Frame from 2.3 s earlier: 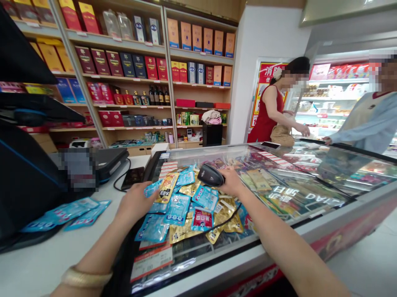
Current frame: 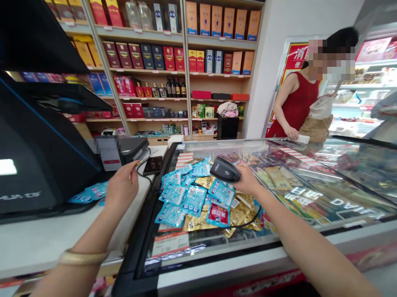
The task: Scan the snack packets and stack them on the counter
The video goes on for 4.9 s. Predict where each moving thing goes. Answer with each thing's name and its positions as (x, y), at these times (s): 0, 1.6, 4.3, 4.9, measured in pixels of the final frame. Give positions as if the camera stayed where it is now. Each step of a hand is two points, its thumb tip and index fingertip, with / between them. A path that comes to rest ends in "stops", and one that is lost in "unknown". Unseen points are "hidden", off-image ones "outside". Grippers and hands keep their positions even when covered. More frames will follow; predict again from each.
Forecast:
gold snack packet with dark label: (135, 167) (97, 189) stops
blue snack packet: (171, 179) (172, 163) (127, 188) (127, 188)
blue snack packet: (173, 194) hidden (171, 180) (171, 181)
left hand: (135, 170)/(139, 163) (180, 166)/(176, 164) (169, 186)/(167, 170) (168, 179)/(165, 176)

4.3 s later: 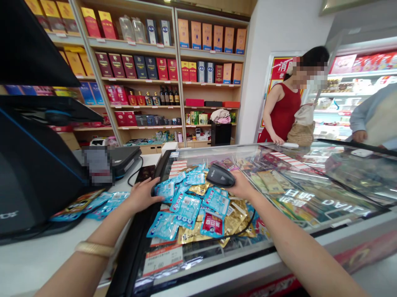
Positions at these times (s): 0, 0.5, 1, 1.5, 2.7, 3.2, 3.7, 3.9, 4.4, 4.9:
black barcode scanner: (220, 176) (220, 174) (217, 176) (212, 184) hidden hidden (220, 175) stops
blue snack packet: (164, 190) (165, 191) (171, 172) (175, 175) (109, 182) (93, 200) stops
blue snack packet: hidden hidden hidden hidden (163, 191) (163, 191) (163, 189) (162, 188) (154, 185) (169, 169)
left hand: (162, 197)/(161, 180) (161, 190)/(158, 187) (177, 177)/(178, 174) (183, 180)/(182, 178) (109, 187)/(96, 184) (92, 194)/(80, 191) (161, 195)/(166, 178) (161, 197)/(168, 178) (155, 187)/(152, 183) (182, 171)/(175, 170)
right hand: (218, 188)/(218, 182) (220, 186)/(221, 182) (218, 188)/(216, 184) (212, 196)/(212, 192) unknown

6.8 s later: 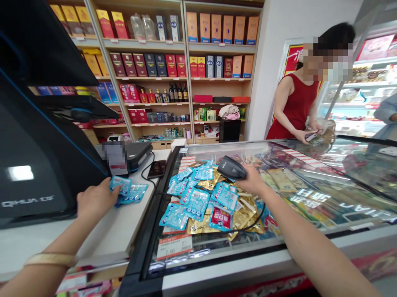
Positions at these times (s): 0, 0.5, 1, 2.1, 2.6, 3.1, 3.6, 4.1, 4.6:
black barcode scanner: (231, 168) (233, 168) (232, 168) (221, 179) (221, 180) (229, 171) (230, 170) (233, 165) (234, 163)
blue snack packet: (183, 174) (183, 174) (183, 173) (187, 166) (189, 166) (173, 160) (131, 183) (121, 187) (121, 187)
left hand: (122, 184)/(113, 185) (163, 174)/(159, 169) (184, 176)/(179, 168) (196, 169)/(192, 167) (198, 170)/(193, 168) (175, 164)/(169, 163) (129, 181)/(122, 182) (168, 169)/(164, 165) (200, 176)/(197, 168)
right hand: (232, 179)/(230, 174) (234, 177)/(230, 170) (231, 178)/(232, 175) (224, 190)/(223, 185) (223, 190)/(221, 185) (229, 183)/(230, 180) (228, 180)/(227, 174) (235, 176)/(235, 173) (235, 175)/(236, 172)

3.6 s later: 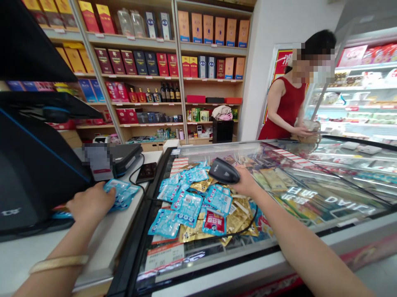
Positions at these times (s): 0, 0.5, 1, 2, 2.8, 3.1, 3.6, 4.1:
blue snack packet: (117, 189) (104, 194) (104, 194) (104, 194) (104, 194) (104, 194) hidden hidden
blue snack packet: (195, 175) (195, 175) (197, 173) (184, 168) (185, 169) (185, 169) (130, 172) (125, 189)
left hand: (116, 186)/(107, 188) (159, 173)/(155, 168) (193, 179)/(189, 171) (186, 172)/(183, 170) (186, 171)/(186, 172) (186, 171)/(185, 171) (128, 176)/(131, 169) (122, 186)/(123, 181)
right hand: (222, 183)/(221, 176) (228, 177)/(228, 174) (229, 176)/(230, 174) (225, 185)/(224, 180) (225, 187)/(224, 182) (226, 185)/(224, 180) (229, 179)/(227, 173) (230, 179)/(228, 174)

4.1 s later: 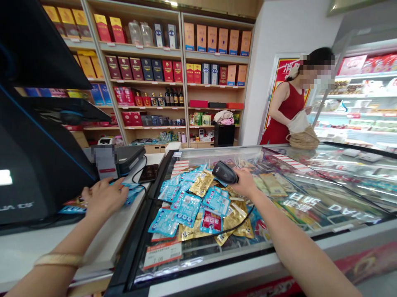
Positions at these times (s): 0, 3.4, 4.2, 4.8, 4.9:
blue snack packet: (169, 191) (169, 191) (168, 183) (179, 169) (179, 170)
left hand: (126, 185)/(127, 181) (161, 189)/(160, 181) (170, 180)/(169, 179) (179, 175)/(171, 174) (182, 176)/(173, 176)
right hand: (229, 182)/(227, 177) (220, 185)/(220, 180) (221, 184)/(222, 180) (219, 185)/(221, 181) (220, 187)/(220, 183)

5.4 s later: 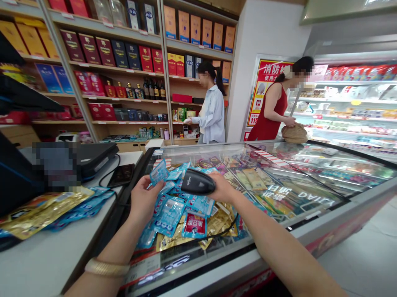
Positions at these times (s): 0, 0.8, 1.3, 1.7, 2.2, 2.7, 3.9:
black barcode scanner: (198, 182) (204, 176) (206, 173) (205, 173) (204, 173) (206, 171) (200, 180)
blue snack packet: (159, 172) (142, 168) (37, 208) (30, 207) stops
blue snack packet: (146, 236) (146, 236) (146, 236) (146, 236) (138, 226) (150, 167) (156, 174)
left hand: (166, 181)/(158, 179) (144, 177)/(136, 177) (48, 205)/(45, 205) (124, 218)/(127, 210) (136, 227)/(134, 220) (158, 174)/(152, 173) (164, 180)/(160, 177)
right hand: (200, 193)/(200, 190) (204, 188)/(203, 184) (203, 186)/(203, 181) unknown

